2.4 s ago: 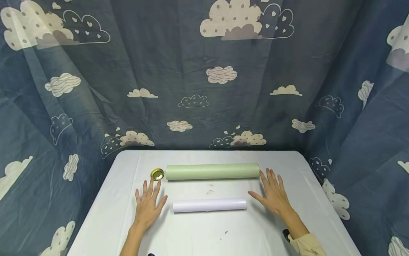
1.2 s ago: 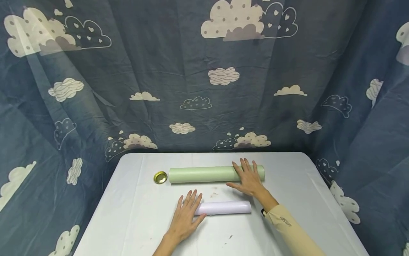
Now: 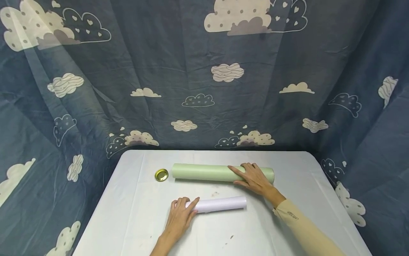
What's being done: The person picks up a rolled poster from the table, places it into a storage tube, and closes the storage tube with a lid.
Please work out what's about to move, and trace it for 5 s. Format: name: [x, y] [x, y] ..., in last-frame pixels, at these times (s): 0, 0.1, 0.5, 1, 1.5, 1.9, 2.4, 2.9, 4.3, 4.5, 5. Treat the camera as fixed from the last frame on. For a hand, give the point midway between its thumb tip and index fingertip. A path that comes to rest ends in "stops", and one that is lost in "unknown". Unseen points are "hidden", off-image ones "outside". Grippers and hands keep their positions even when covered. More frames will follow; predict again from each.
light green storage tube: [224, 174] [227, 172] [247, 172] [260, 181] [254, 185] [252, 184] [246, 185] [242, 187] [240, 189] [240, 189] [237, 189]
rolled white poster: [211, 206] [206, 204] [181, 194] [167, 184] [171, 180] [174, 178] [179, 181] [179, 183] [173, 182] [173, 183] [177, 184]
left hand: [204, 203] [200, 203] [177, 195] [163, 184] [165, 180] [169, 178] [173, 180] [180, 180] [165, 175] [168, 176] [181, 179]
right hand: [237, 174] [241, 174] [259, 174] [271, 183] [267, 186] [265, 186] [261, 187] [257, 189] [256, 191] [255, 190] [252, 190]

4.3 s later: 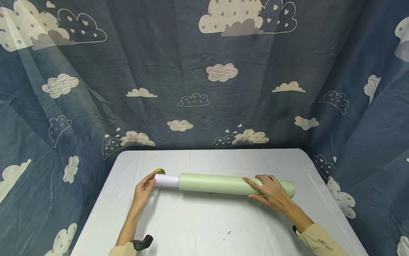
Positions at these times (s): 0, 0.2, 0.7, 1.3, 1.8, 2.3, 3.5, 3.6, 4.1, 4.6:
round gold lid: [159, 171] [159, 171] [159, 171] [159, 171] [159, 171] [159, 171] [159, 174] [160, 174] [163, 174] [173, 177]
left hand: [163, 174] [165, 175] [178, 178] [182, 182] [166, 187] [162, 178] [167, 172] [167, 171] [171, 170] [180, 172]

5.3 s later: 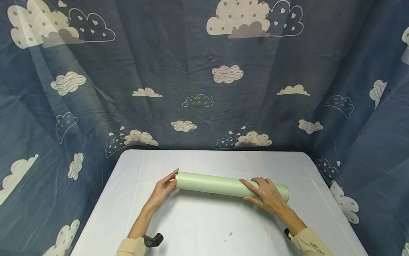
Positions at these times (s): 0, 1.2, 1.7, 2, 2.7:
light green storage tube: [233, 187] [229, 185] [223, 187] [218, 189] [218, 192]
left hand: [184, 174] [189, 180] [200, 186] [197, 189] [198, 192]

